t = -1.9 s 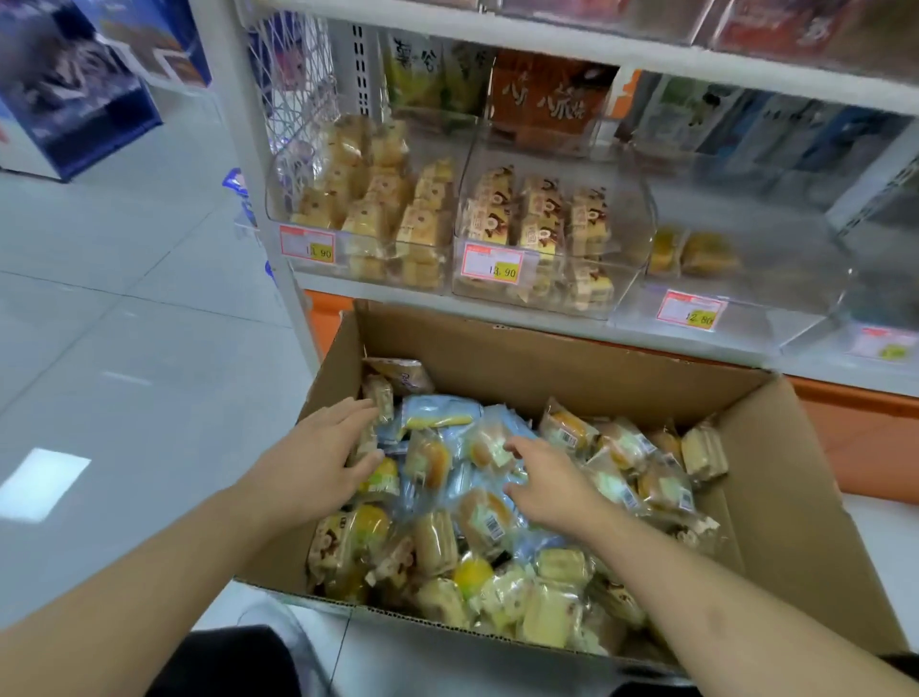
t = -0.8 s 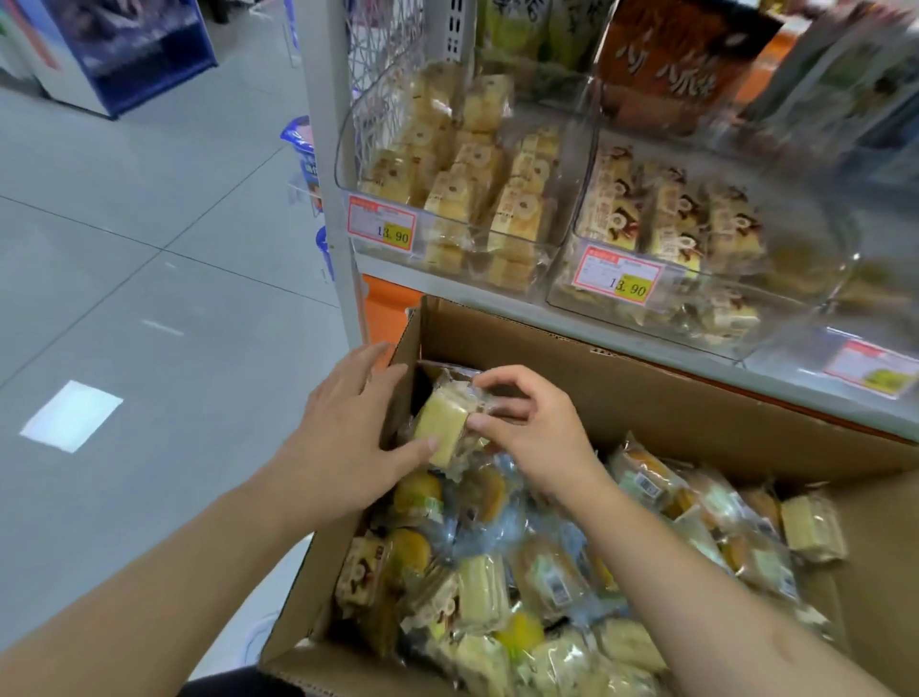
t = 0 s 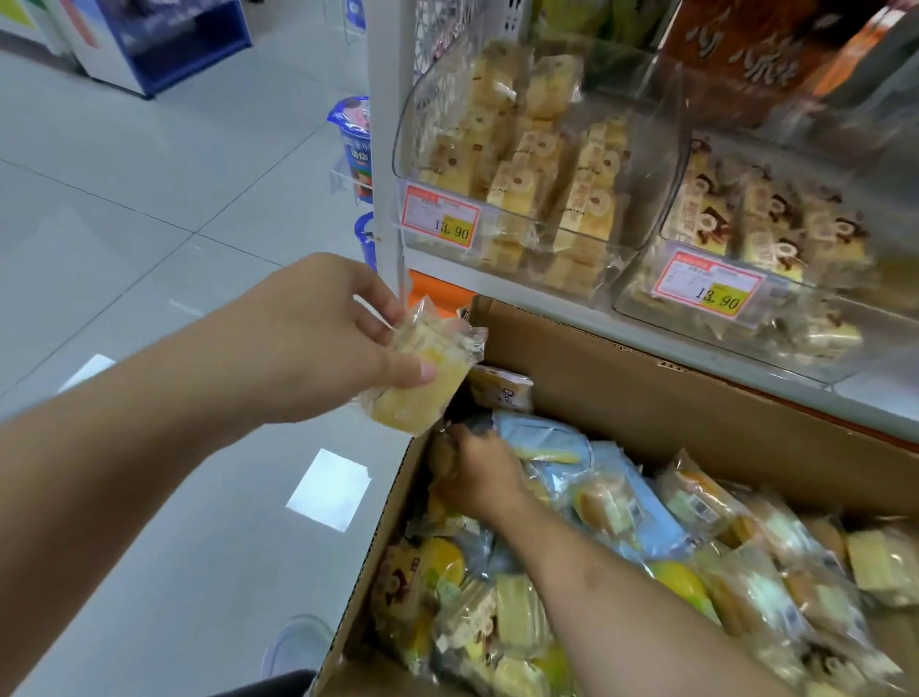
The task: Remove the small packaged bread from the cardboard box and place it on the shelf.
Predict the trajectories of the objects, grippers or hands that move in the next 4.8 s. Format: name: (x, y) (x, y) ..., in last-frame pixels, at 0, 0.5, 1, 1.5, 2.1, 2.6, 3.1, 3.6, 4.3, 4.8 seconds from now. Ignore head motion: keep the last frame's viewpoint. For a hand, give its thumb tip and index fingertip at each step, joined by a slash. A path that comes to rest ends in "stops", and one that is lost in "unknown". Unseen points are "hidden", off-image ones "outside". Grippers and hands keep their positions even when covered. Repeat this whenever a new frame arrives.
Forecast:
wrapped cake with brown and yellow label: (422, 374) (598, 325) hidden hidden outside outside outside outside (909, 268) (904, 260)
wrapped cake with brown and yellow label: (442, 453) (639, 386) outside outside outside outside outside outside (856, 281) (855, 283)
left hand: (444, 374)/(404, 331) (589, 319)/(530, 295) outside/(807, 374) outside/(898, 334) outside/(900, 381) outside outside (869, 352)/(808, 318) (869, 358)/(798, 316) (857, 318)/(806, 291)
right hand: (432, 490)/(448, 439) (629, 446)/(653, 344) outside outside outside outside outside (903, 254)/outside (865, 262)/(853, 258) (889, 271)/(867, 232)

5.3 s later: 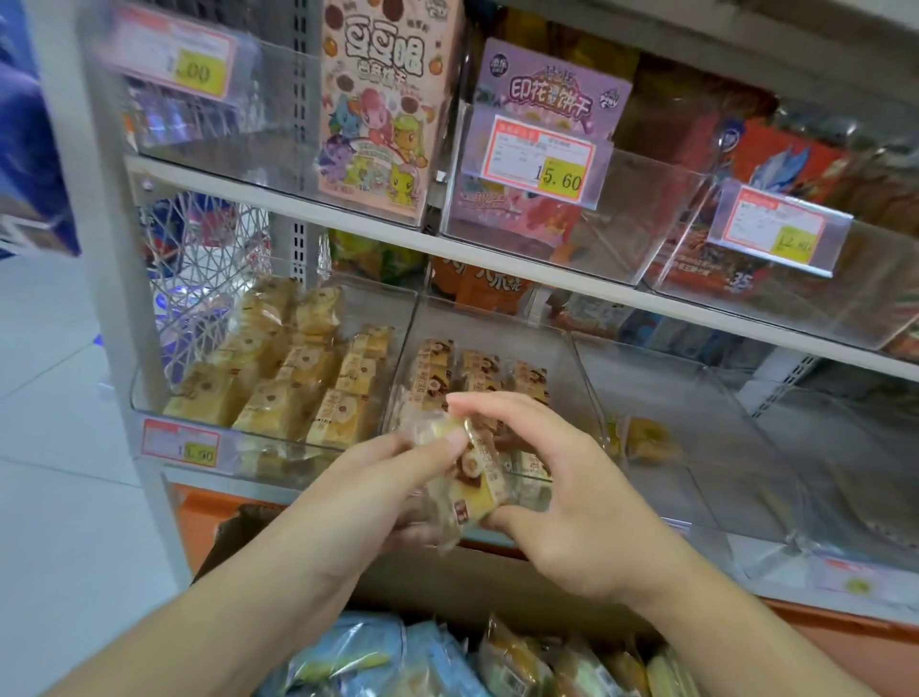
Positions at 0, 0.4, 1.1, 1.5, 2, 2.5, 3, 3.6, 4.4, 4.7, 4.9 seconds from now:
wrapped cake with brown and yellow label: (462, 471) (412, 435) (441, 339) stops
left hand: (466, 442)/(468, 447) (408, 432)/(392, 423) (430, 431)/(409, 350) (420, 446)/(407, 360) (506, 689)/(496, 586) outside outside outside outside outside outside/(484, 666)
right hand: (487, 510)/(453, 401) (417, 487)/(459, 389) (431, 345)/(443, 316) (436, 333)/(435, 305) outside/(658, 653) outside outside outside outside outside outside

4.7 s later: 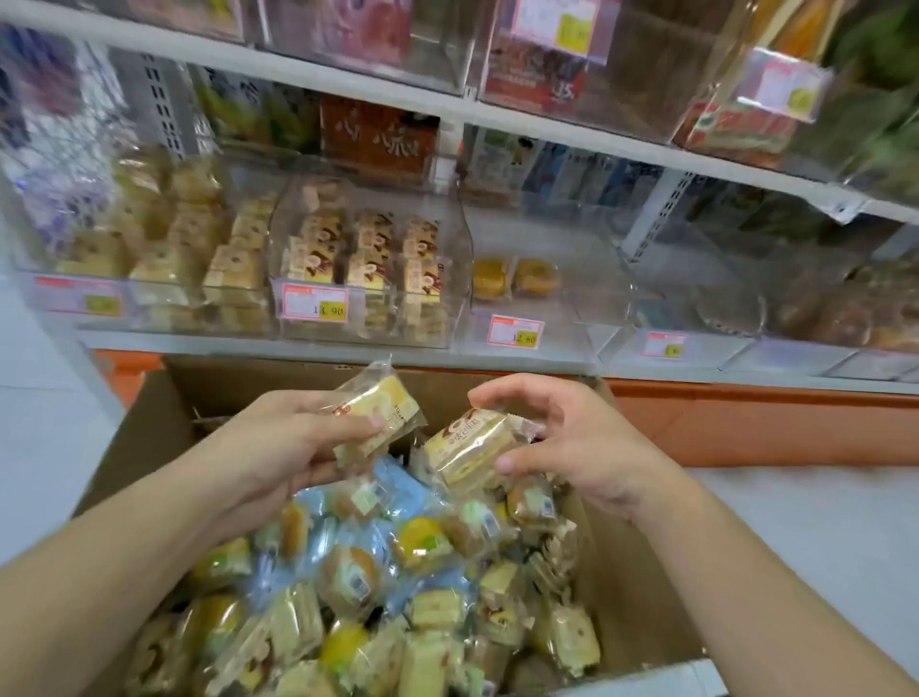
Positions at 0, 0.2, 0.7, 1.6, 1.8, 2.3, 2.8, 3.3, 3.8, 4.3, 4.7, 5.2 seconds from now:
wrapped cake with pale yellow label: (373, 411) (312, 382) (259, 316) (235, 229) (237, 230) (231, 236) (226, 236) (233, 241) (232, 224) (141, 201) (134, 187) (240, 187)
wrapped cake with brown and yellow label: (468, 447) (432, 400) (366, 356) (367, 245) (367, 214) (371, 235) (377, 211) (371, 204) stops
left hand: (382, 429)/(388, 418) (328, 390)/(343, 383) (300, 338)/(328, 335) (281, 259)/(266, 245) (277, 255)/(264, 244) (270, 261)/(262, 252) (262, 255)/(253, 248) (257, 251)/(248, 247) (234, 225)/(250, 239) (160, 218)/(162, 212) (98, 186)/(105, 190) (103, 268)/(144, 258)
right hand: (499, 473)/(475, 405) (451, 444)/(442, 365) (403, 378)/(357, 307) (347, 281)/(357, 201) (347, 237)/(358, 167) (382, 245)/(343, 209) (360, 221)/(364, 181) (367, 211)/(353, 181) (260, 263)/(238, 183) (159, 238)/(168, 181) (158, 230)/(131, 148) (242, 201)/(237, 166)

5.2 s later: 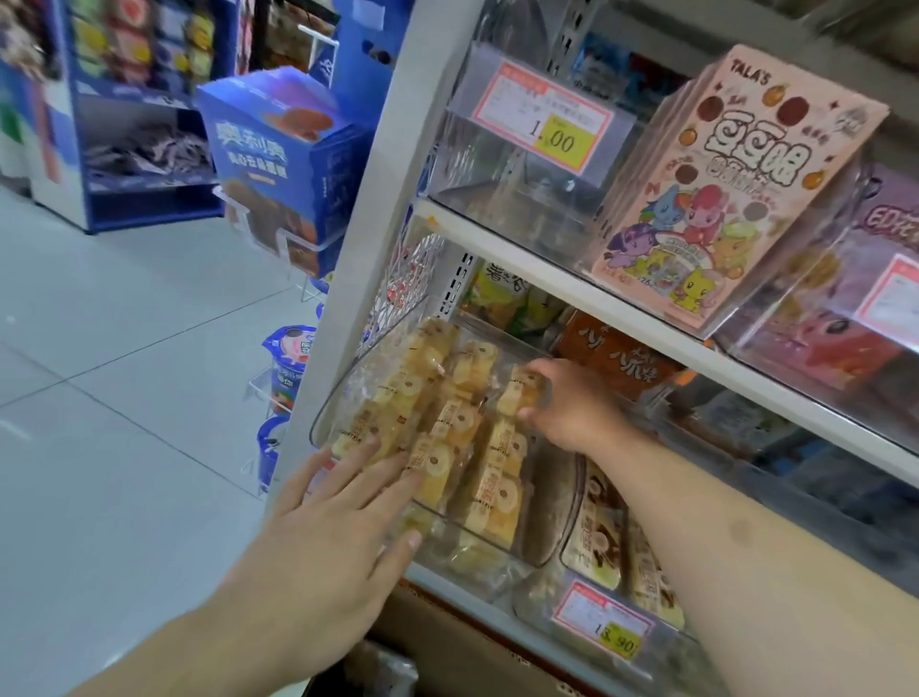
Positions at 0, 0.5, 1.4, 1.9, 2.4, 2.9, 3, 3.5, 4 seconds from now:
left hand: (424, 515)/(429, 470) (438, 537)/(434, 455) outside outside outside outside outside outside outside
right hand: (516, 409)/(522, 368) (530, 401)/(554, 352) outside outside outside outside outside outside outside

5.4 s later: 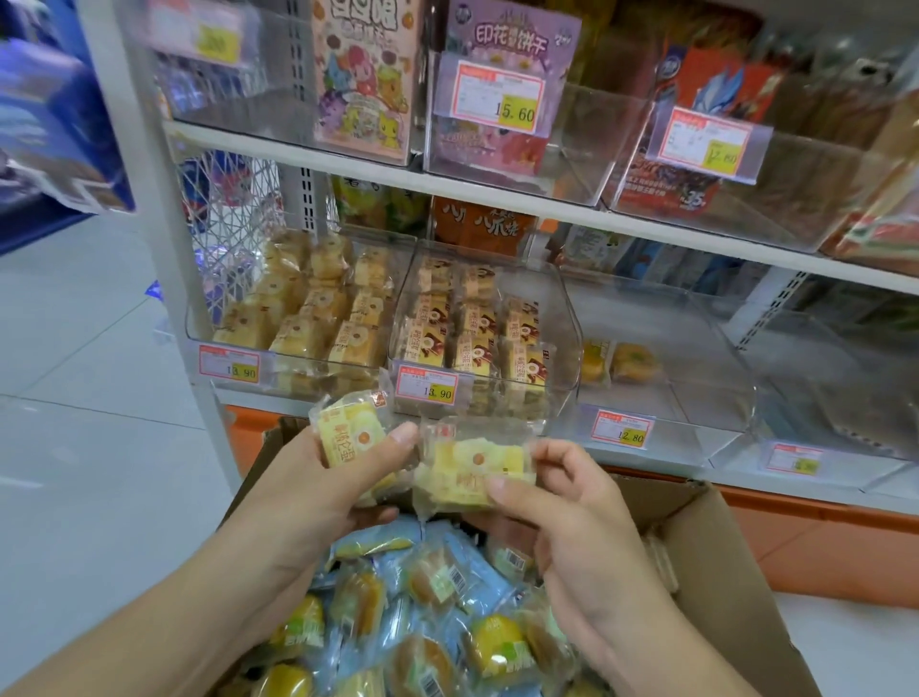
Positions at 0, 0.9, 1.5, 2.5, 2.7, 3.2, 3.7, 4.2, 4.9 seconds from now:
wrapped cake with pale yellow label: (355, 435) (284, 364) (268, 343) (324, 287) stops
wrapped cake with pale yellow label: (475, 471) (326, 373) (365, 293) hidden hidden (372, 301) stops
wrapped cake with brown and yellow label: outside outside outside outside outside outside outside (313, 573) (230, 569)
left hand: (413, 440)/(403, 429) (280, 345)/(292, 349) (257, 313)/(259, 323) (266, 365)/(252, 307) (267, 387)/(254, 331) (266, 530)/(268, 455) (281, 554)/(272, 478) (280, 626)/(297, 463) (266, 533)/(267, 519)
right hand: (487, 491)/(509, 457) (337, 406)/(322, 323) (355, 310)/(364, 267) (310, 297)/(304, 258) (308, 307)/(307, 275) (373, 500)/(364, 466) outside/(350, 683) (304, 602)/(333, 528) outside

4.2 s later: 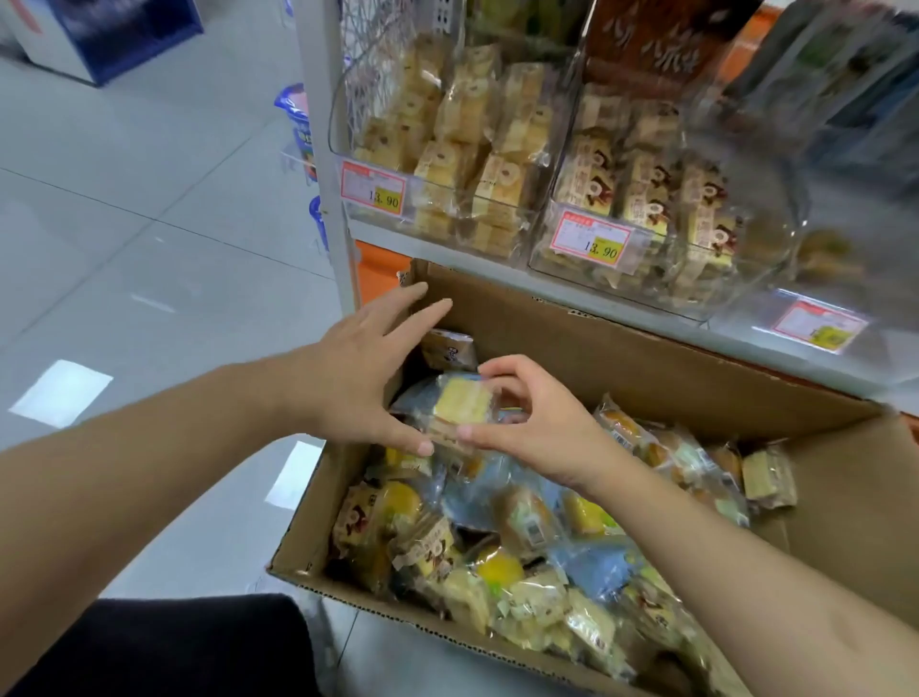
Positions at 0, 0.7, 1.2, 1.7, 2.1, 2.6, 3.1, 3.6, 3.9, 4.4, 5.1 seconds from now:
wrapped cake with brown and yellow label: (458, 410) (380, 388) (426, 363) (685, 274) (793, 250) (804, 265) (728, 259) (776, 242) (758, 207) (662, 123) (654, 121)
wrapped cake with brown and yellow label: (425, 548) (418, 551) (465, 475) (707, 351) (814, 308) (836, 301) (854, 239) (826, 252) (831, 255) (750, 126) (784, 64)
left hand: (437, 448)/(450, 301) (427, 362)/(424, 349) (464, 317)/(453, 315) (622, 222)/(588, 263) (647, 300)/(656, 239) (680, 245)/(654, 264) (650, 233)/(638, 252) (747, 280)/(676, 255) (740, 274)/(680, 238) (634, 224)/(612, 160) (618, 201)/(587, 159)
right hand: (454, 433)/(476, 373) (432, 568)/(409, 520) (461, 449)/(468, 438) (700, 341)/(690, 321) (787, 330)/(779, 287) (797, 321)/(833, 245) (863, 283)/(842, 298) (730, 335)/(786, 256) (727, 347)/(750, 198) (711, 164)/(744, 97) (649, 217)/(652, 108)

